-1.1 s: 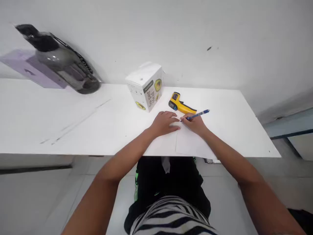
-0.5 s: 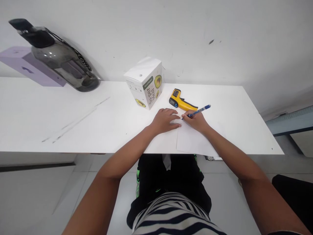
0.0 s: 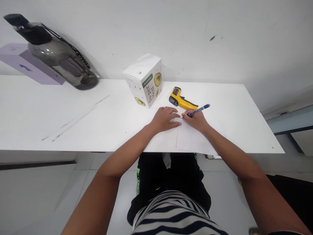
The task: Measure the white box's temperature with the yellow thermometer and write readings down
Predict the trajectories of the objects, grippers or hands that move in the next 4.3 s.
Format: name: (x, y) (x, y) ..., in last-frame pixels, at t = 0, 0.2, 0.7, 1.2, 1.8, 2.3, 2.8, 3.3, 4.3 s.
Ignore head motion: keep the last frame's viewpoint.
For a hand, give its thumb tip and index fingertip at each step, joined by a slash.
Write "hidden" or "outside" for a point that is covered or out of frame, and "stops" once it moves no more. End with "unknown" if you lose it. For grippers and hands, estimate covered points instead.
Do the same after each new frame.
blue pen: (197, 111) (196, 111) (197, 111) (198, 112) (207, 115) (211, 87) (200, 93) (200, 93) (198, 112)
left hand: (180, 124)/(179, 118) (180, 124)/(180, 118) (180, 124)/(180, 118) (180, 124)/(180, 118) (179, 124)/(179, 118) (166, 105)/(160, 91) (153, 95)/(122, 83) (153, 96)/(125, 83) (182, 130)/(182, 122)
right hand: (183, 114)/(185, 118) (183, 114)/(184, 117) (183, 114)/(184, 117) (183, 114)/(185, 118) (193, 105)/(193, 103) (206, 98)/(205, 97) (206, 101)/(204, 101) (205, 101)/(203, 101) (185, 108)/(188, 115)

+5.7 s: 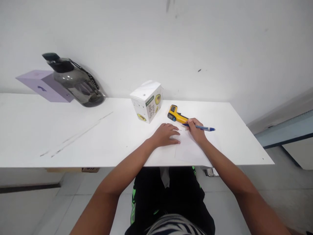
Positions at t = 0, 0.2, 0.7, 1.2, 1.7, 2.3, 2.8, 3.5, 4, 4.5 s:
blue pen: (200, 127) (197, 126) (195, 129) (195, 128) (194, 127) (195, 128) (196, 128) (199, 115) (196, 113) (200, 115)
left hand: (180, 143)/(180, 136) (180, 143)/(179, 136) (179, 144)/(179, 136) (179, 145)/(179, 136) (179, 144)/(179, 136) (179, 144)/(180, 136) (179, 143)/(180, 136) (151, 112)/(135, 103) (154, 114)/(132, 103) (153, 113)/(134, 105)
right hand: (189, 120)/(186, 124) (185, 123)/(184, 129) (182, 126)/(181, 131) (182, 126)/(181, 131) (182, 126)/(181, 131) (183, 126)/(182, 131) (184, 125)/(183, 131) (205, 117)/(206, 113) (205, 116)/(201, 117) (177, 122)/(180, 111)

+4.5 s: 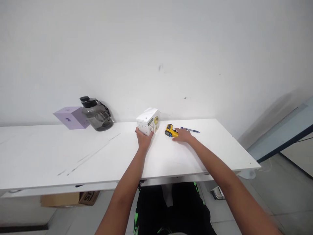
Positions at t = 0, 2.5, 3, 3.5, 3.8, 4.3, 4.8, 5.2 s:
blue pen: (191, 130) (191, 130) (191, 130) (191, 130) (189, 130) (186, 123) (186, 136) (189, 136)
yellow infrared thermometer: (172, 132) hidden (164, 136) (161, 134) stops
left hand: (154, 132)/(138, 126) (155, 131)/(139, 124) (150, 130)/(134, 126) (151, 130)/(135, 126) (165, 137)/(156, 127) (176, 150)/(179, 148) stops

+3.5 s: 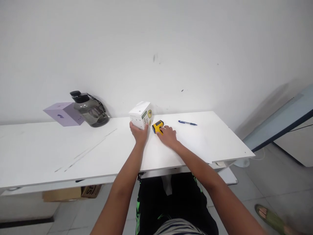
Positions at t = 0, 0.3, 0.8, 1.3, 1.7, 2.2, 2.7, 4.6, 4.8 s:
blue pen: (188, 123) (186, 123) (183, 116) (182, 129) (185, 128) (181, 128) (181, 129) (181, 125) (181, 125)
left hand: (148, 125)/(131, 120) (162, 131)/(153, 121) (174, 143)/(176, 141) (173, 142)/(174, 140) (173, 141)/(174, 140) (172, 140)/(174, 140) (173, 140)/(174, 140) (172, 140)/(173, 139) (165, 131)/(161, 124)
right hand: (160, 131)/(162, 128) (190, 126)/(189, 123) (183, 121)/(185, 122) (176, 126)/(173, 129) (176, 129)/(176, 131) (174, 130)/(176, 135) (174, 130)/(175, 135) (175, 126)/(175, 131) (175, 124)/(173, 128)

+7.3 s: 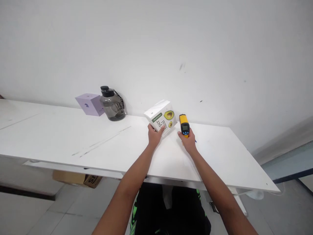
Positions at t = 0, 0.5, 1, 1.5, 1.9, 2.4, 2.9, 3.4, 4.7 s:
blue pen: (195, 140) (195, 140) (195, 140) (195, 140) (195, 140) (195, 140) (195, 140) (191, 132) (211, 136)
yellow infrared thermometer: (184, 125) (177, 133) (179, 133) (186, 132) (186, 132) (180, 132) (168, 138) (169, 141) (166, 130)
white box with avocado print: (161, 117) (168, 120) (167, 120) (163, 120) (163, 120) (162, 120) (158, 119) (153, 118) (154, 119)
left hand: (164, 126)/(155, 124) (169, 131)/(160, 123) (169, 131)/(159, 124) (166, 129)/(155, 125) stops
right hand: (179, 132)/(181, 129) (174, 140)/(176, 140) (174, 140)/(176, 135) (180, 135)/(186, 132) (180, 135)/(186, 132) (176, 139)/(182, 132) (168, 145)/(171, 138) (187, 131)/(187, 134) (199, 134)/(200, 132)

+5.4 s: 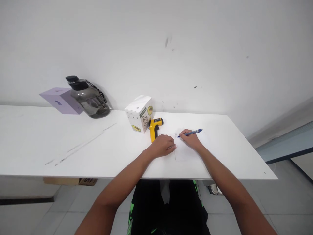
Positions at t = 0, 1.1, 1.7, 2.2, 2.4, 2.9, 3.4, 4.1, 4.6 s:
blue pen: (191, 133) (187, 134) (188, 134) (189, 134) (188, 134) (188, 134) (190, 133) (184, 129) (187, 128)
yellow infrared thermometer: (155, 127) (155, 127) (155, 127) (155, 127) (155, 127) (155, 127) (155, 124) (157, 126) (171, 125)
left hand: (176, 147)/(175, 147) (177, 148)/(174, 148) (177, 148)/(174, 148) (177, 148)/(174, 148) (177, 148)/(174, 148) (177, 148)/(174, 148) (166, 133)/(162, 132) (156, 134)/(151, 125) (168, 133)/(168, 128)
right hand: (180, 135)/(181, 137) (178, 136)/(180, 139) (179, 136)/(180, 139) (179, 135)/(181, 138) (179, 136)/(180, 138) (179, 136)/(181, 139) (180, 132)/(181, 136) (189, 130)/(190, 124) (172, 134)/(167, 131)

